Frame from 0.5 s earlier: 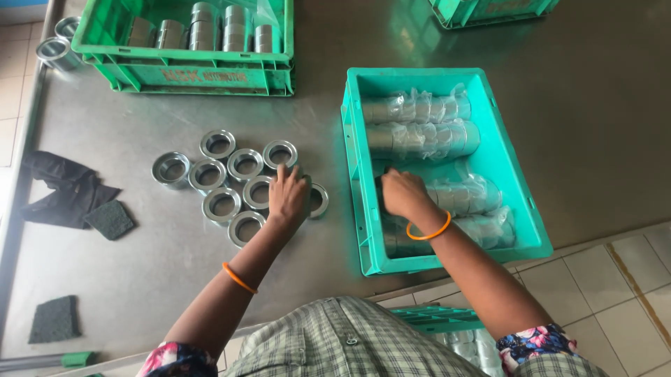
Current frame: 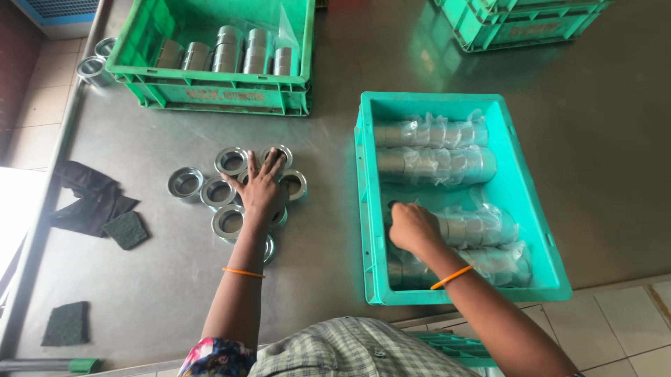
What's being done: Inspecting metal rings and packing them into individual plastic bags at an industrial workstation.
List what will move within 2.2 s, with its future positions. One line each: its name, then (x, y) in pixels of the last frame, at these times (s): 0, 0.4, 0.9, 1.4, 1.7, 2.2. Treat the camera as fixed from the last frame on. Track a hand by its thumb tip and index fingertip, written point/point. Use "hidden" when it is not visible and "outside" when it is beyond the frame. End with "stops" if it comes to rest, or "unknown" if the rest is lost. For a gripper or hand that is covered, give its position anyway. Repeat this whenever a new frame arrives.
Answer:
shiny metal ring: (394, 221) (404, 218) (289, 241) (299, 252) (306, 256) (328, 229)
clear plastic bag: hidden (407, 228) (311, 264) (322, 272) (325, 278) (445, 224)
shiny metal ring: (291, 184) (253, 173) stops
shiny metal ring: (277, 159) (247, 147) (226, 145) stops
shiny metal ring: (250, 180) (233, 177) (206, 173) stops
shiny metal ring: (218, 192) (186, 198) stops
shiny metal ring: (232, 161) (212, 149) (191, 145) stops
left hand: (279, 185)/(284, 156) (250, 173)/(245, 147) (263, 235)/(297, 212) (255, 251)/(292, 220) (280, 245)/(308, 231) (339, 237)/(328, 227)
right hand: (401, 224)/(398, 221) (405, 221)/(403, 195) (291, 246)/(297, 212) (313, 263)/(315, 254) (309, 260)/(320, 256) (426, 205)/(431, 188)

